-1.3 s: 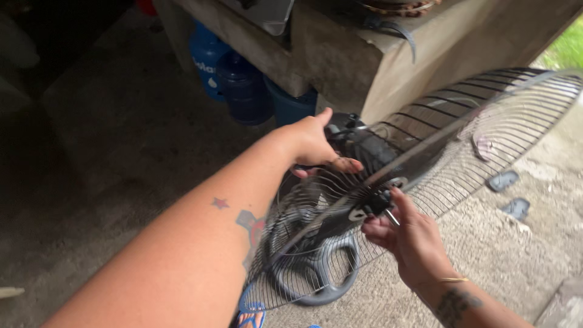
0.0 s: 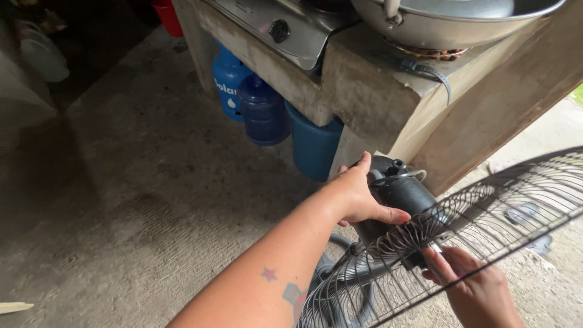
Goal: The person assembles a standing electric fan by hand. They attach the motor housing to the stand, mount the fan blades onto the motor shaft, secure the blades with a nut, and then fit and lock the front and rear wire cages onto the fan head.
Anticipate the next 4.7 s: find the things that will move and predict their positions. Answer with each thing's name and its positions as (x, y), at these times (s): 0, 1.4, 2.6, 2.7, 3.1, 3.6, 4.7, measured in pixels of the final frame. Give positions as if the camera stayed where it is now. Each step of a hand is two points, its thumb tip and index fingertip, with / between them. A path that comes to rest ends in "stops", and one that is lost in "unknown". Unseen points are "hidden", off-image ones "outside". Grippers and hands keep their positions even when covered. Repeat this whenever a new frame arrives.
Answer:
black wire rear fan cage: (437, 244) (429, 244) (401, 242) (391, 248) (406, 272) (416, 261) (427, 262)
black ribbed cage lock nut: (423, 250) (417, 250) (408, 250) (399, 256) (415, 276) (415, 265) (415, 267)
left hand: (404, 224)/(357, 150) (401, 218)/(363, 148) (385, 218)/(375, 158) (384, 228)/(376, 165) (398, 235)/(398, 165) (404, 231)/(398, 170) (394, 229)/(387, 167)
right hand: (429, 253)/(434, 260) (439, 254)/(415, 262) (418, 253)/(413, 264) (414, 273)/(409, 285) outside/(429, 303) (427, 273)/(456, 289) (418, 266)/(425, 287)

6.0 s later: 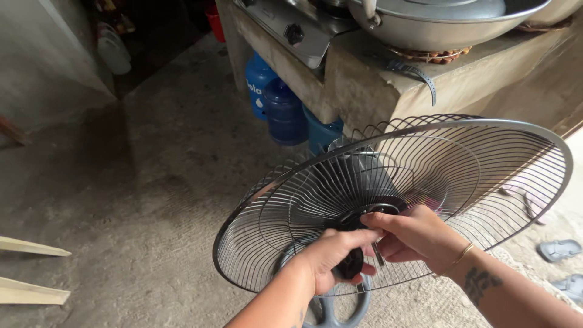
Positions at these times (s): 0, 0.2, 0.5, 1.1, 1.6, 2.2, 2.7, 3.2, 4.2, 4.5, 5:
black wire rear fan cage: (383, 205) (384, 206) (380, 202) (369, 198) (367, 198) (369, 199) (373, 200) (380, 200) (360, 199) (351, 198) (349, 205)
black ribbed cage lock nut: (369, 223) (370, 221) (369, 221) (368, 219) (368, 217) (371, 217) (370, 220) (370, 222) (362, 211) (354, 213) (355, 219)
round black blade cap: (348, 262) (348, 260) (351, 258) (360, 256) (357, 259) hidden hidden hidden (339, 244) (333, 244) (330, 255)
left hand: (373, 228)/(371, 248) (351, 214)/(362, 238) (353, 215)/(360, 233) (361, 211)/(372, 223) (363, 211)/(372, 229) (376, 213)/(369, 248) (382, 218)/(357, 241) (380, 219)/(363, 243) (351, 201)/(359, 223) (348, 204)/(352, 220) (357, 211)/(354, 232)
right hand: (369, 214)/(379, 241) (369, 211)/(381, 241) (365, 210)/(384, 248) (368, 207)/(382, 246) (375, 205)/(379, 246) (390, 212)/(369, 229) (388, 216)/(366, 224) (388, 216)/(360, 232) (385, 202)/(360, 224) (376, 202)/(357, 226) (376, 210)/(361, 230)

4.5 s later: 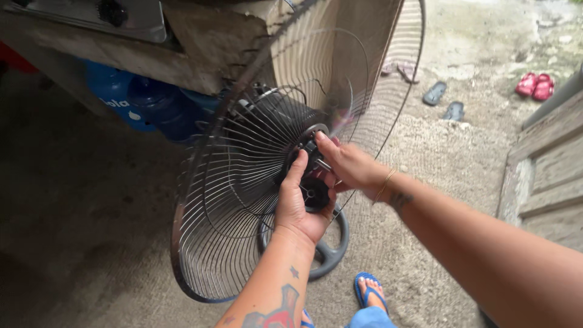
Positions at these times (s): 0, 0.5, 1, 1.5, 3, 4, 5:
black wire rear fan cage: (301, 146) (304, 152) (320, 144) (325, 133) (310, 163) (310, 123) (329, 134)
black ribbed cage lock nut: (311, 157) (316, 160) (331, 155) (333, 149) (317, 180) (317, 142) (335, 147)
round black blade cap: (312, 194) (317, 205) hidden hidden (355, 249) (358, 160) (332, 196)
left hand: (302, 152)/(313, 164) (313, 153)/(322, 172) (336, 143)/(339, 169) (346, 139)/(346, 171) (304, 242)/(345, 210) (296, 149)/(327, 156) (303, 210)/(309, 207)
right hand: (322, 134)/(319, 165) (326, 140)/(325, 166) (342, 138)/(326, 175) (344, 139)/(325, 173) (365, 248)/(348, 221) (325, 123)/(328, 152) (330, 150)/(325, 156)

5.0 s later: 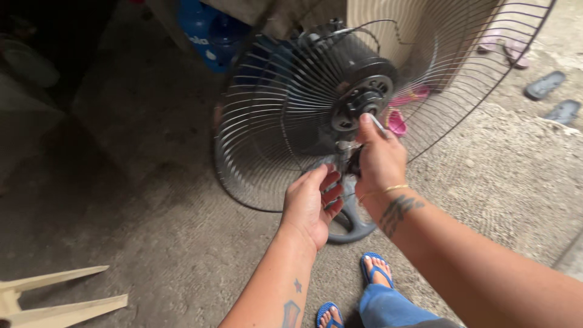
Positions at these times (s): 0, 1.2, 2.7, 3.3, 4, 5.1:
black ribbed cage lock nut: (364, 105) (364, 105) (364, 105) (364, 105) (364, 105) (357, 119)
round black blade cap: (355, 161) hidden hidden (395, 164) hidden (379, 161)
left hand: (324, 167)/(331, 168) (335, 151)/(340, 151) (347, 134)/(343, 142) (355, 128)/(347, 137) (342, 135)/(338, 138) (350, 110)/(358, 129)
right hand: (365, 115)/(359, 121) (365, 152)/(370, 146) (374, 144)/(372, 139) (375, 129)/(369, 129) (373, 120)/(367, 123) (374, 103)/(360, 141)

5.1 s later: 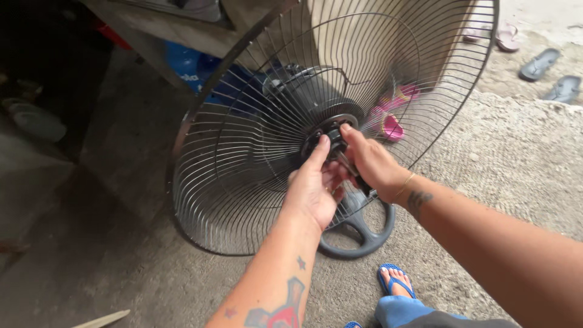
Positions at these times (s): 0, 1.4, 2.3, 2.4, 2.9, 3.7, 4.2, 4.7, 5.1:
black wire rear fan cage: (332, 126) (230, 140) stops
black ribbed cage lock nut: (334, 144) (313, 136) stops
round black blade cap: (363, 182) (398, 213) outside outside outside outside outside outside hidden
left hand: (325, 138)/(336, 154) (323, 160)/(333, 185) outside outside outside outside outside outside outside
right hand: (349, 127)/(342, 164) (384, 179)/(374, 206) outside outside outside outside outside outside outside

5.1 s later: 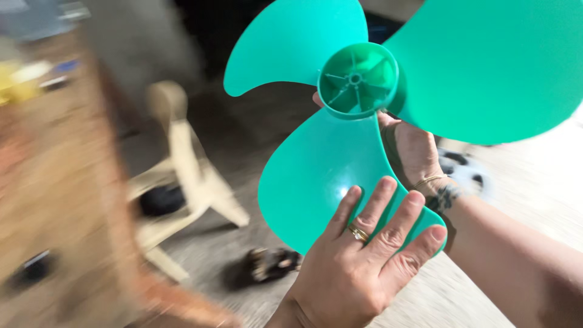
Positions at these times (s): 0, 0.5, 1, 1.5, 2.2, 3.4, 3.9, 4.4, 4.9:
green three-blade fan propeller: (357, 80) outside outside outside outside outside outside outside outside
left hand: (411, 259)/(438, 226) (529, 221)/(543, 214) (559, 143)/(571, 142) outside outside outside outside outside outside
right hand: (385, 95)/(358, 96) outside outside outside outside outside outside outside outside

